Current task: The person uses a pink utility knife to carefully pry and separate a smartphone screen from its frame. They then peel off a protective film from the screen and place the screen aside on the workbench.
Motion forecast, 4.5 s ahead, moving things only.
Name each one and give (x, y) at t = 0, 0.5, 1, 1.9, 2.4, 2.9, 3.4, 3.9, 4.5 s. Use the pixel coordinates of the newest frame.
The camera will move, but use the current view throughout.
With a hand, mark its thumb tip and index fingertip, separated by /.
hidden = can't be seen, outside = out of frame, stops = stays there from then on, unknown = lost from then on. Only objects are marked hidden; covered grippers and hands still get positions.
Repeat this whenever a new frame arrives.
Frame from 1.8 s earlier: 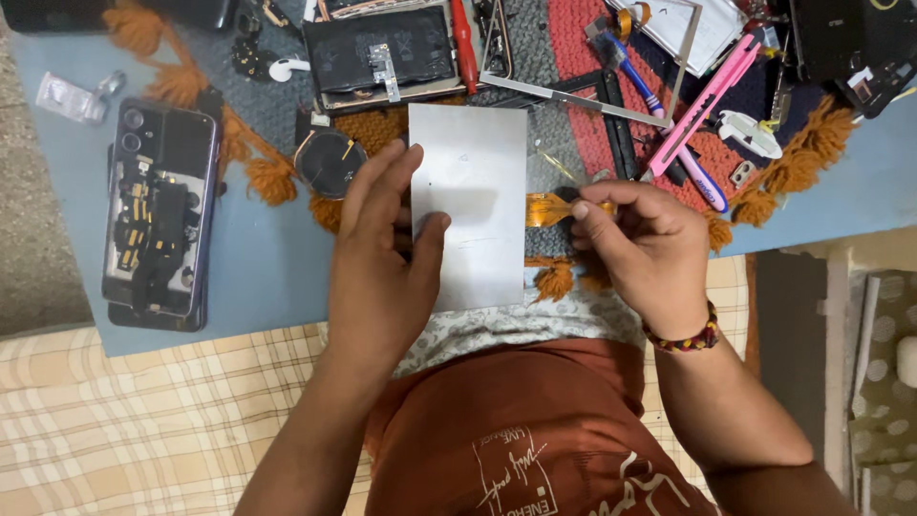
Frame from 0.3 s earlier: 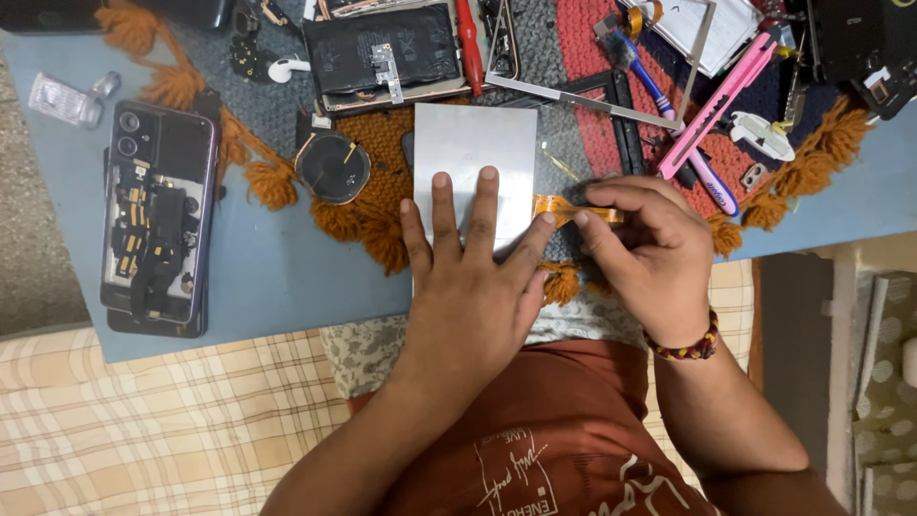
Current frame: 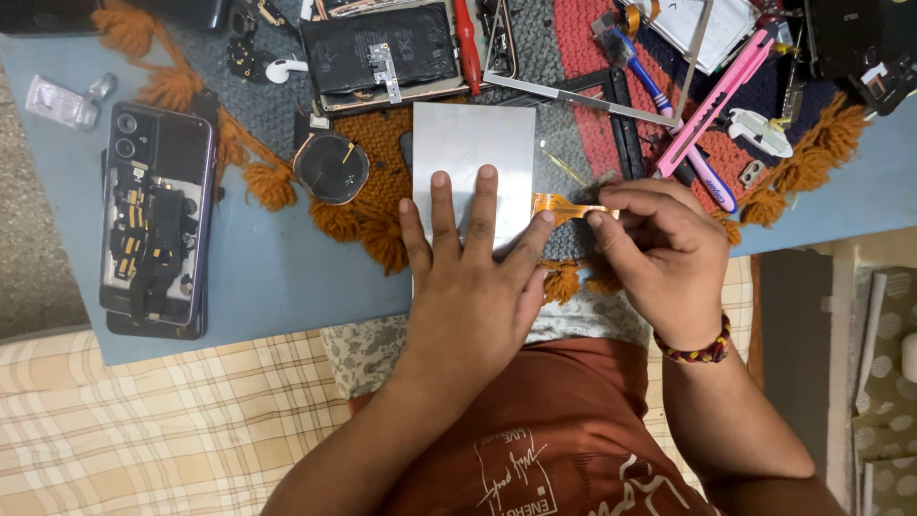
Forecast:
silver display panel with orange flex cable: (473, 202) (475, 200) (475, 201) (476, 201) (477, 206) (485, 204) (500, 208) (490, 231) (493, 212)
left hand: (541, 276)/(547, 218) (543, 277)/(547, 218) (554, 284)/(546, 212) (554, 284)/(535, 204) (496, 315)/(501, 241) (495, 312)/(502, 273) (525, 328)/(532, 288) (433, 271)/(428, 196) (451, 281)/(447, 201)
right hand: (576, 190)/(584, 165) (587, 211)/(597, 192) (587, 214)/(594, 192) (588, 214)/(594, 190) (586, 215)/(596, 191) (566, 253)/(600, 209) (566, 249)/(582, 211) (561, 255)/(574, 221) (510, 325)/(559, 206)

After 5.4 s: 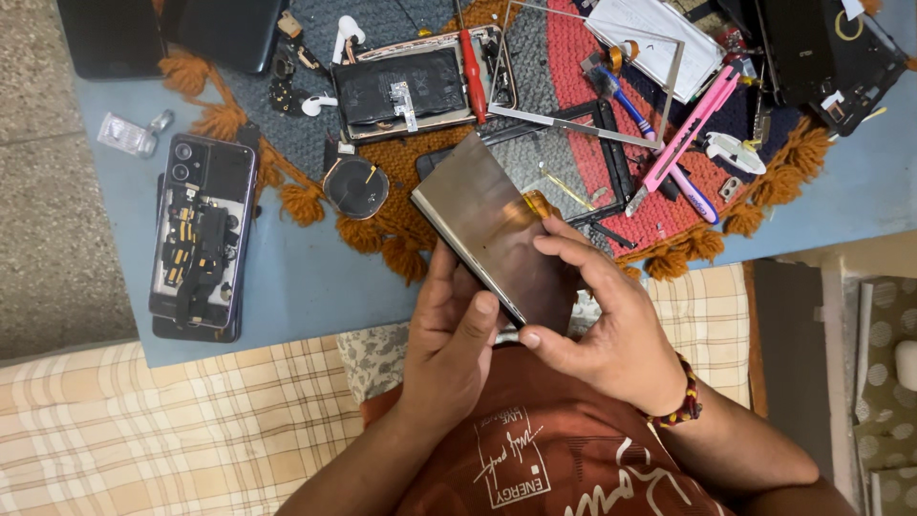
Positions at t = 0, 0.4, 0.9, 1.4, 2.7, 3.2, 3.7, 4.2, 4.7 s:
left hand: (488, 297)/(460, 220) (490, 295)/(465, 215) (497, 298)/(464, 215) (504, 298)/(468, 215) (462, 267)/(449, 216) (447, 262)/(445, 216) (447, 257)/(448, 229) (461, 256)/(449, 222) (461, 255)/(449, 223)
right hand: (524, 337)/(543, 243) (538, 333)/(544, 251) (531, 339)/(540, 254) (532, 339)/(539, 254) (546, 322)/(553, 230) (535, 327)/(550, 228) (520, 325)/(544, 224) (524, 321)/(541, 220) (524, 319)/(539, 218)

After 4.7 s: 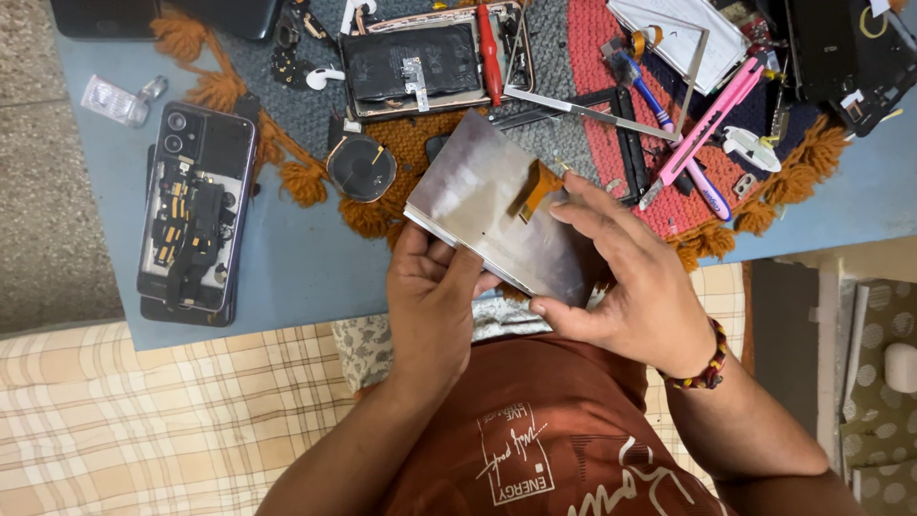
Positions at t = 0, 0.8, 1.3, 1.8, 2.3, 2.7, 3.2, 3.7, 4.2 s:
silver display panel with orange flex cable: (502, 211) (502, 208) (502, 202) (497, 201) (493, 198) (489, 186) stops
left hand: (474, 241)/(462, 207) (471, 239)/(462, 204) (466, 235)/(458, 207) (463, 230)/(457, 205) (459, 231)/(450, 205) (455, 231)/(443, 202) (455, 226)/(439, 198) (458, 224)/(437, 197) (462, 223)/(439, 198)
right hand: (537, 309)/(558, 205) (539, 303)/(556, 203) (539, 295)/(560, 176) (549, 287)/(569, 171) (576, 297)/(607, 246) (570, 280)/(599, 233) (567, 270)/(591, 229) (571, 260)/(595, 229) (577, 259)/(599, 229)

